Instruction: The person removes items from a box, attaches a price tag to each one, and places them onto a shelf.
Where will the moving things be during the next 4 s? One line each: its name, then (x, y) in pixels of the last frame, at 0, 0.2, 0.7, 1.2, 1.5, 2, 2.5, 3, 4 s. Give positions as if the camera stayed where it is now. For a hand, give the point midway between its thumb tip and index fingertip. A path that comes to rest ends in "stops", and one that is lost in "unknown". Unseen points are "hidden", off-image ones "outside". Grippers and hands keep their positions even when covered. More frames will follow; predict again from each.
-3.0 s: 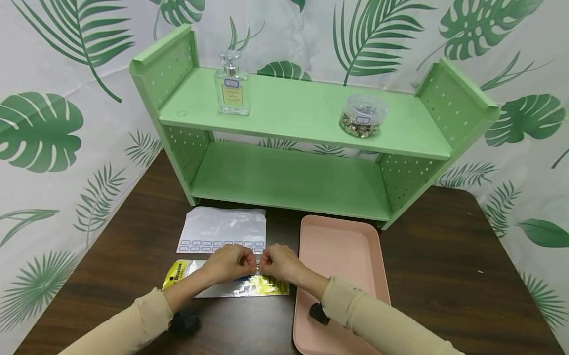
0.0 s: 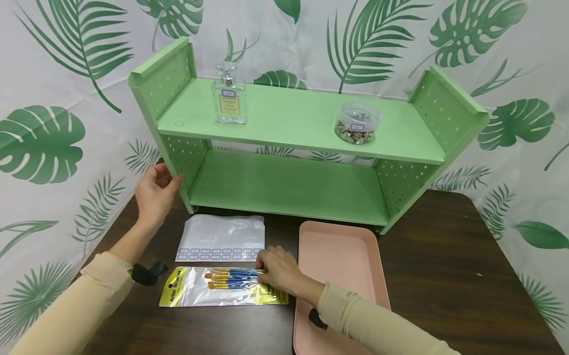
pack of paintbrushes: (225, 286) (225, 285) (224, 286) (230, 264) (247, 231) (268, 204) (267, 196) stops
right hand: (262, 274) (263, 276) (260, 277) (265, 257) (280, 229) (296, 200) (295, 192) (297, 188) (298, 185)

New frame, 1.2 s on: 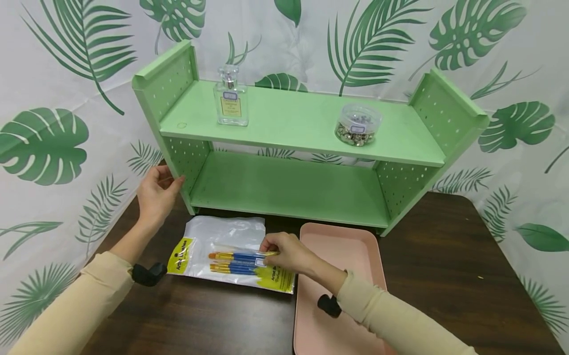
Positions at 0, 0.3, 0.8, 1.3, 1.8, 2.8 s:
pack of paintbrushes: (231, 265) (248, 232) (268, 205) (268, 198) stops
right hand: (266, 258) (281, 230) (297, 202) (296, 194) (297, 189) (299, 186)

